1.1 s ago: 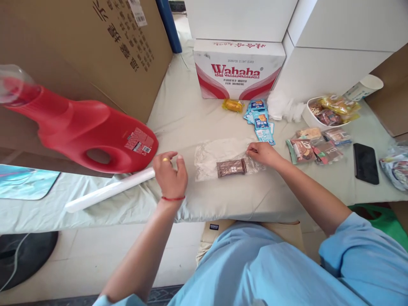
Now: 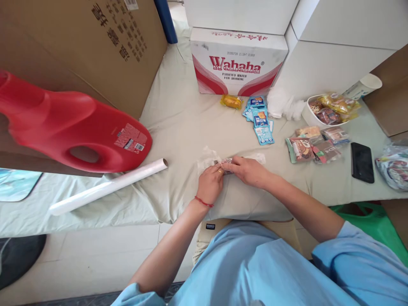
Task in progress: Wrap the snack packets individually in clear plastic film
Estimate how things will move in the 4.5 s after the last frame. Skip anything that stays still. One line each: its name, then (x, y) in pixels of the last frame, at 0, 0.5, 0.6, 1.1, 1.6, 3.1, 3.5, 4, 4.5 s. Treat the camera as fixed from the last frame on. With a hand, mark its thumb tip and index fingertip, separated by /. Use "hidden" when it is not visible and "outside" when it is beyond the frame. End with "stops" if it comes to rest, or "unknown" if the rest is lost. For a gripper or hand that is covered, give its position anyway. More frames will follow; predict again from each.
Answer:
dark brown snack packet: (228, 166) (226, 167) (226, 167) (232, 167) (230, 165) (322, 175) (320, 163) (322, 162) (325, 162)
clear plastic film sheet: (229, 162) (230, 166) (230, 165) (239, 164) (237, 165) (322, 175) (320, 163) (322, 163) (325, 162)
left hand: (221, 173)/(230, 169) (205, 160)/(199, 157) (211, 165)/(203, 162) (235, 171)/(234, 166) (237, 182)/(237, 166) (214, 190)/(219, 185) stops
right hand: (231, 170)/(222, 168) (230, 175)/(218, 173) (230, 177)/(218, 173) (231, 181)/(225, 179) (252, 165)/(252, 162) (335, 175)/(333, 176) (337, 160)/(333, 160) (302, 154)/(309, 142) (321, 125)/(327, 125)

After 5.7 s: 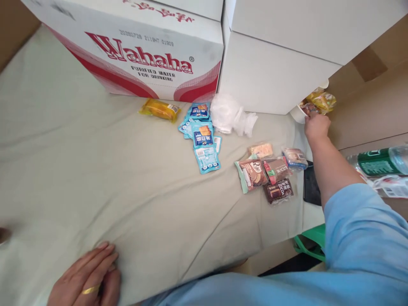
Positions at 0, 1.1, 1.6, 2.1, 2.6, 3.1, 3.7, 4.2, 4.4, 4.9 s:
clear plastic film sheet: (245, 123) (253, 120) (203, 167) (204, 171) (201, 167) (178, 176) (195, 188) (200, 171) (189, 165) (188, 169)
left hand: (118, 267)/(123, 252) (104, 279)/(112, 275) (168, 200)/(162, 171) (167, 195)/(168, 195) (126, 191)/(133, 189) (110, 187)/(120, 189) (125, 200)/(144, 185) (139, 189)/(137, 183) (124, 177)/(123, 177) (138, 197)/(126, 181)
right hand: (307, 118)/(310, 119) (255, 130)/(255, 129) (190, 191)/(197, 184) (188, 185)/(195, 176) (198, 177)/(203, 173) (189, 187)/(192, 186) (199, 183)/(206, 181) (215, 174)/(220, 170) (216, 170)/(220, 163) (182, 203)/(185, 189)

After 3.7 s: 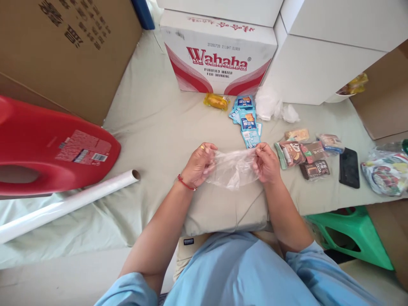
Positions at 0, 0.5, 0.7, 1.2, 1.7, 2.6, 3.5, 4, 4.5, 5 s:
clear plastic film sheet: (233, 167) (236, 155) (227, 149) (227, 152) (224, 156) (228, 162) (234, 172) (235, 183) (235, 187) (235, 177)
left hand: (217, 151)/(216, 150) (215, 151)/(209, 150) (205, 142)/(200, 145) (217, 154)/(206, 145) (220, 152)/(204, 144) (205, 145)/(203, 145) (198, 151)/(198, 157) (202, 186)/(191, 172) (214, 168)/(211, 162) (222, 168)/(221, 153)
right hand: (256, 149)/(258, 151) (266, 145)/(267, 143) (266, 142)/(267, 139) (243, 164)/(240, 157) (232, 157)/(236, 166) (256, 164)/(259, 165) (273, 171)/(276, 175) (272, 172)/(274, 176) (268, 177)/(268, 180) (274, 165)/(270, 166)

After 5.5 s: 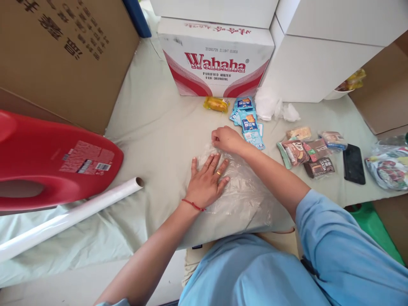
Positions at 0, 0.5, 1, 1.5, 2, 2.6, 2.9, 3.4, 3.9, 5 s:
clear plastic film sheet: (236, 183) (223, 182) (223, 182) (223, 182) (223, 182) (223, 182) (223, 182) (223, 182) (221, 179) (221, 158)
yellow snack packet: (217, 105) (213, 103) (228, 154) (226, 167) (229, 161) (227, 162) stops
left hand: (227, 177)/(227, 160) (220, 169)/(216, 154) (218, 168)/(215, 154) (212, 170)/(211, 154) (210, 173)/(206, 157) (210, 173)/(205, 158) (210, 173)/(205, 157) (197, 185)/(202, 167) (181, 197)/(196, 180) (197, 161)/(206, 157)
right hand: (214, 141)/(213, 140) (213, 108)/(211, 99) (231, 161)/(222, 145) (234, 174)/(223, 162) (229, 171)/(225, 153) (229, 166)/(221, 154) (219, 175)/(216, 156) (240, 184)/(235, 166) (258, 191)/(253, 190) (234, 137)/(234, 127)

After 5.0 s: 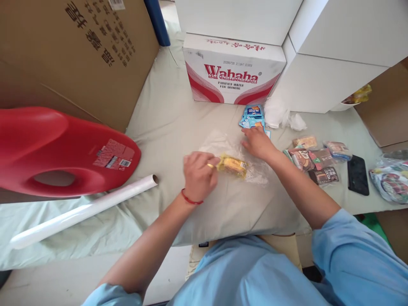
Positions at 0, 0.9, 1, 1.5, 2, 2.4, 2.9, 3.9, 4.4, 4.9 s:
clear plastic film sheet: (232, 162) (226, 163) (224, 162) (230, 168) (237, 170) (235, 170) (228, 167) hidden (317, 135) (317, 135)
yellow snack packet: (233, 165) (230, 163) (229, 163) (229, 166) (231, 166) (230, 167) (227, 165) hidden (317, 135) (317, 135)
left hand: (210, 162)/(218, 159) (204, 157)/(210, 154) (200, 147)/(201, 144) (214, 162)/(210, 160) (237, 178)/(236, 162) (233, 179)/(236, 162) (236, 195)/(238, 179) (201, 212)/(205, 199) (201, 212)/(205, 201) (214, 188)/(219, 184)
right hand: (243, 142)/(243, 133) (233, 170)/(221, 165) (232, 171)/(220, 166) (231, 178)/(221, 173) (251, 168)/(248, 166) (248, 160)/(253, 163) (212, 163)/(221, 157) unknown

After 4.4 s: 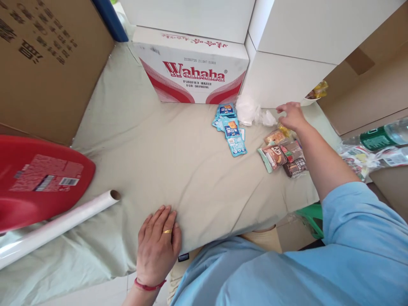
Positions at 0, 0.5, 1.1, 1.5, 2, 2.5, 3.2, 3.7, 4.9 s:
crumpled clear plastic film: (268, 118) (261, 121) (214, 156) (220, 157) (216, 161) (220, 166) (211, 157) (218, 165) (216, 164)
left hand: (176, 223)/(178, 210) (184, 196)/(190, 191) (215, 164)/(212, 165) (208, 163)/(203, 165) (203, 164)/(198, 165) (213, 169)/(202, 164) (193, 153)/(199, 157) (213, 163)/(202, 152) (203, 162)/(195, 158)
right hand: (280, 116)/(278, 113) (263, 127)/(259, 129) (215, 166)/(219, 166) (231, 156)/(233, 157) (225, 162)/(226, 157) (226, 157)/(227, 159) (239, 149)/(240, 152) (224, 160)/(225, 162) (235, 158)/(238, 158)

